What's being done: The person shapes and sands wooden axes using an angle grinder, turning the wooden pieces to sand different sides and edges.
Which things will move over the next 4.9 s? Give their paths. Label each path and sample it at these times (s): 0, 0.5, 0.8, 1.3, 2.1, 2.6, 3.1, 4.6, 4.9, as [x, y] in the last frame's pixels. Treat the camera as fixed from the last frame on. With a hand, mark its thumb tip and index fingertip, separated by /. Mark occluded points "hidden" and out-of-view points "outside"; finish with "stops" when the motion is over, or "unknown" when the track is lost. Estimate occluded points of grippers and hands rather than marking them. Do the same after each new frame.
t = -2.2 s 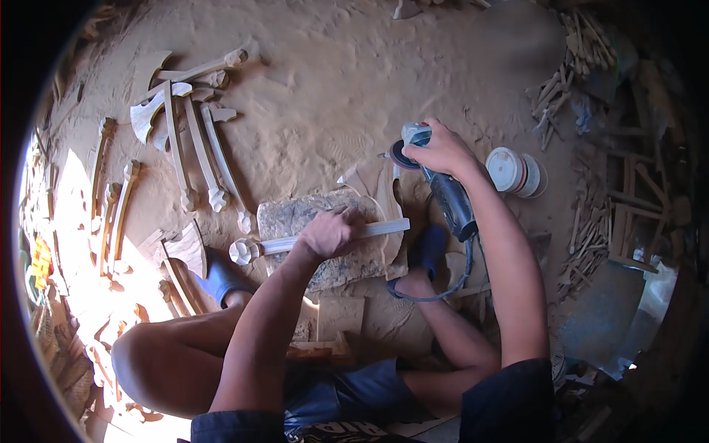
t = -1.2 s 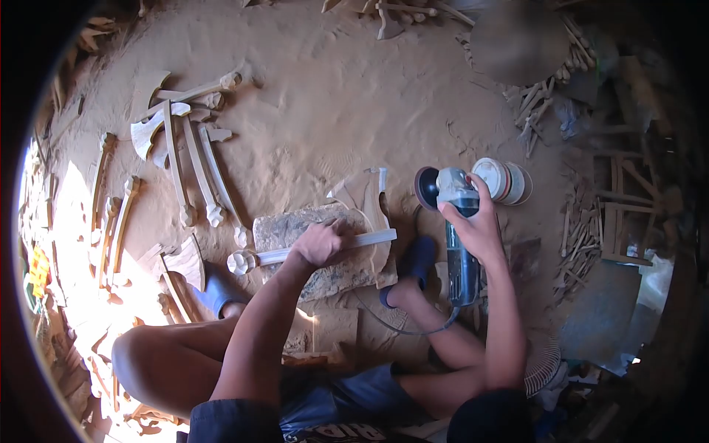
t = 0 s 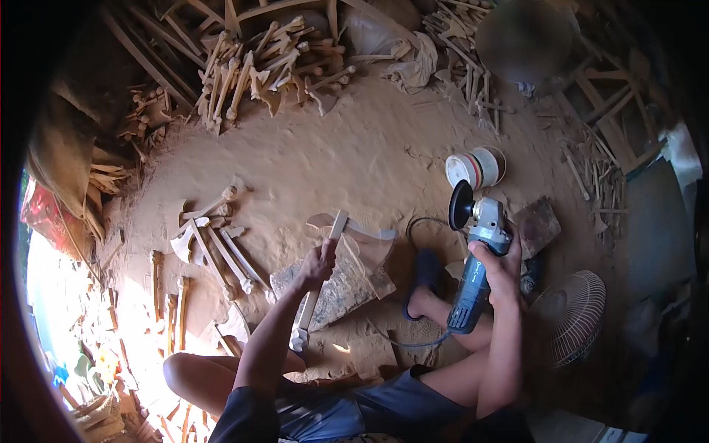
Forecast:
blue angle grinder: [480, 260] [402, 287] [388, 290] [409, 277] [417, 265] [403, 281] [423, 257] [457, 269] [464, 300]
wooden axe with knobbed handle: [326, 257] [337, 250] [336, 248] [337, 247] [338, 244] [339, 244] [339, 243] [332, 258] [339, 258]
left hand: [329, 241]/[328, 253] [337, 263]/[336, 241] [338, 262]/[335, 243] [333, 264]/[333, 243] [338, 258]/[336, 243] [340, 260]/[338, 245] [339, 259]/[335, 242] [309, 269]/[330, 256] [332, 290]/[339, 284]
right hand: [474, 245]/[494, 218] [393, 302]/[413, 270] [383, 304]/[397, 272] [399, 284]/[420, 256] [406, 272]/[426, 245] [397, 293]/[412, 262] [411, 261]/[430, 239] [445, 260]/[474, 246] [458, 288]/[487, 274]

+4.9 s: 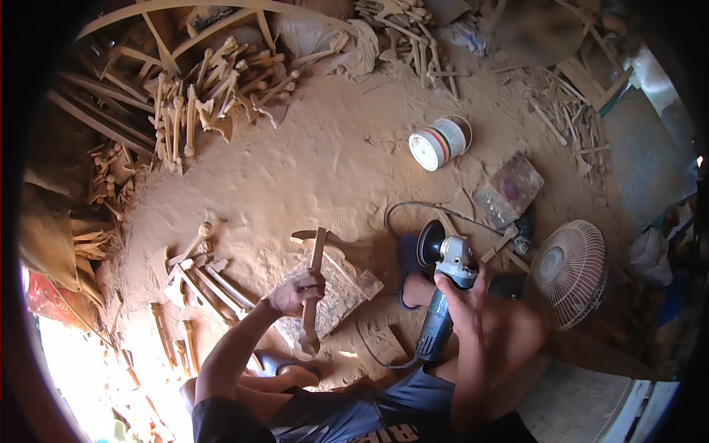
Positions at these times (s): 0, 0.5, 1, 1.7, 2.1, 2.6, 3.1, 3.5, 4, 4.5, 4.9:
blue angle grinder: [449, 285] [436, 295] [410, 282] [418, 287] [413, 297] [414, 282] [418, 285] [422, 293] [446, 273] [428, 277] [446, 262]
wooden axe with knobbed handle: [315, 270] [298, 268] [308, 268] [314, 260] [313, 257] [312, 258] [314, 261] [323, 274] [335, 314] [332, 317] [300, 281]
left hand: [316, 304]/[321, 296] [276, 242]/[282, 254] [310, 241]/[309, 250] [307, 234]/[306, 248] [305, 232]/[302, 248] [304, 234]/[301, 250] [304, 234]/[301, 251] [307, 259]/[304, 272] [347, 355]/[347, 349] [343, 339]/[341, 340] [303, 312]/[297, 311]
right hand: [438, 275]/[468, 252] [426, 276]/[448, 256] [388, 266]/[410, 244] [402, 264]/[406, 268] [401, 268]/[398, 280] [397, 260]/[399, 258] [401, 258]/[401, 264] [408, 267]/[408, 273] [438, 247]/[436, 249] [417, 258]/[421, 255] [438, 239]/[449, 227]

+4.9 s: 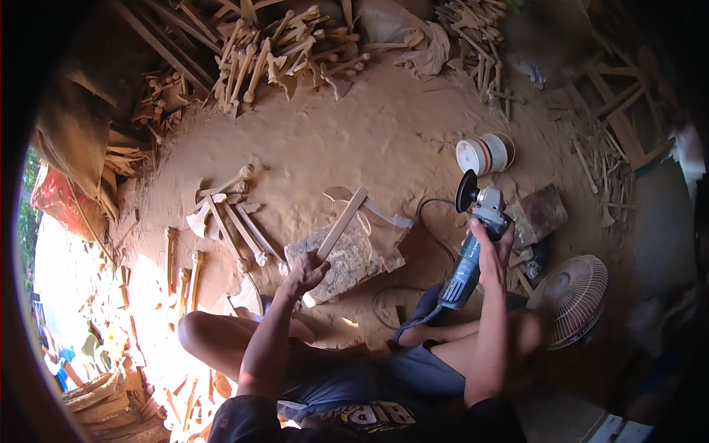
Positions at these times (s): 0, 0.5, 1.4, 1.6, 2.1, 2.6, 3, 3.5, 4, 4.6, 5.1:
blue angle grinder: [474, 244] [389, 262] [395, 250] [381, 256] [381, 252] [411, 234] [401, 230] [335, 253] [327, 260] [344, 255] [329, 262]
wooden axe with knobbed handle: [333, 235] [333, 241] [336, 237] [335, 236] [335, 235] [337, 236] [331, 258] [335, 285] [341, 287] stops
left hand: [328, 263]/[322, 262] [330, 256]/[322, 243] [337, 255]/[328, 245] [337, 255]/[328, 244] [336, 254]/[328, 245] [335, 254]/[329, 246] [343, 269]/[335, 269] [356, 292]/[359, 299] [360, 293]/[365, 296] stops
right hand: [474, 220]/[483, 216] [382, 275]/[399, 241] [389, 262]/[404, 229] [380, 269]/[389, 235] [379, 265]/[388, 231] [397, 238]/[424, 212] [388, 233]/[407, 202] [330, 265]/[331, 230] [322, 272]/[322, 240] [338, 265]/[342, 234] [324, 274]/[325, 242]

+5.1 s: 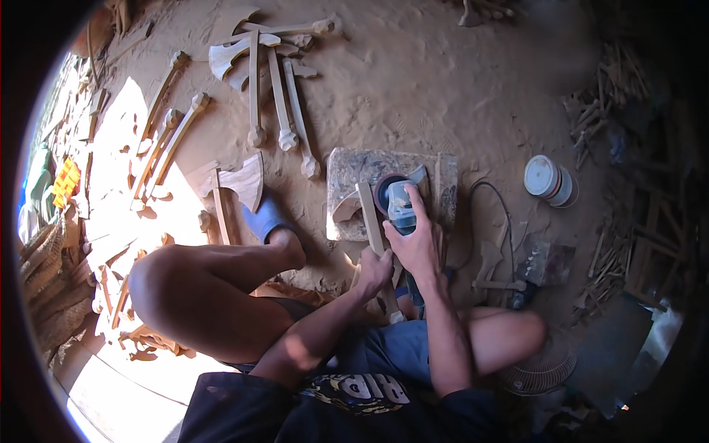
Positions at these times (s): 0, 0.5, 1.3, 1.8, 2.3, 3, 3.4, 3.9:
blue angle grinder: [402, 215] [397, 199] [449, 227] [521, 272] [486, 258] [485, 256] [486, 257] [481, 247]
wooden axe with knobbed handle: [373, 226] [372, 226] [373, 229] [398, 170] [405, 189] stops
left hand: [391, 249]/[392, 252] [392, 248]/[391, 255] [390, 250]/[389, 251] [380, 195]/[373, 187] [396, 201]/[383, 189] stops
right hand: [388, 225]/[410, 186] [386, 208]/[405, 169] [434, 230]/[464, 202] [525, 260]/[550, 251] [481, 248]/[507, 236] [479, 246]/[506, 232] [479, 247]/[506, 236] [476, 233]/[503, 217]

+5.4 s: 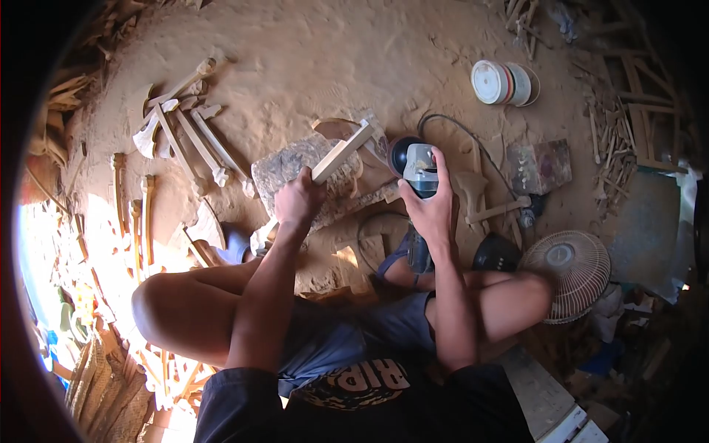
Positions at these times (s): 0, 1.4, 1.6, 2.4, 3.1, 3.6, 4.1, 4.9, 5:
blue angle grinder: [421, 186] [403, 190] [392, 184] [394, 186] [394, 169] [377, 157] [385, 164] [383, 155] [380, 155]
wooden axe with knobbed handle: [326, 167] [331, 154] [334, 155] [334, 155] [331, 161] stops
left hand: [319, 179]/[308, 178] [337, 158]/[329, 169] [340, 162]/[332, 171] [340, 163]/[331, 173] [336, 170]/[328, 183] [336, 171]/[329, 182] [336, 171]/[328, 180] [338, 169]/[333, 184] [338, 169]/[333, 184]
right hand: [403, 183]/[434, 150] [391, 202]/[416, 162] [381, 196]/[403, 155] [378, 194]/[405, 154] [379, 177]/[409, 136] [362, 167]/[389, 124] [366, 173]/[393, 133] [365, 164]/[393, 124] [363, 164]/[390, 125]

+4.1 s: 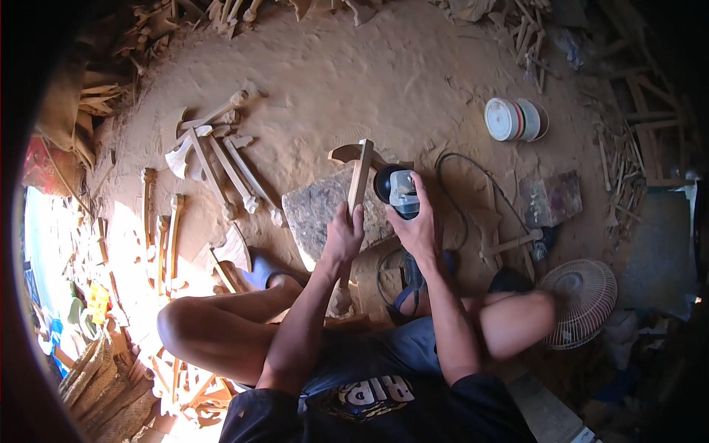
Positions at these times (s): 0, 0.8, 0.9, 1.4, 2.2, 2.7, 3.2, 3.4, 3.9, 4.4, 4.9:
blue angle grinder: [404, 202] [403, 194] [400, 194] [406, 210] [490, 238] [437, 226] [361, 229] [354, 228] [357, 212] [355, 234] [347, 239]
wooden axe with knobbed handle: [356, 197] [358, 197] [357, 197] [355, 196] [335, 207] [326, 203] [309, 215] stops
left hand: [360, 207]/[353, 215] [362, 205]/[357, 218] [362, 205]/[357, 218] [360, 206]/[355, 214] [339, 195]/[334, 181] [335, 181]/[329, 171] [311, 175]/[309, 186] [311, 175]/[310, 184] [312, 175]/[311, 185] [303, 183]/[301, 184] [301, 183]/[297, 184]
right hand: [387, 209]/[411, 174] [387, 202]/[412, 166] [385, 202]/[409, 166] [390, 217]/[413, 183] [480, 227]/[511, 204] [421, 234]/[447, 193] [364, 247]/[356, 203] [356, 243]/[347, 202] [362, 230]/[346, 192] [359, 251]/[346, 207] [352, 255]/[338, 215]

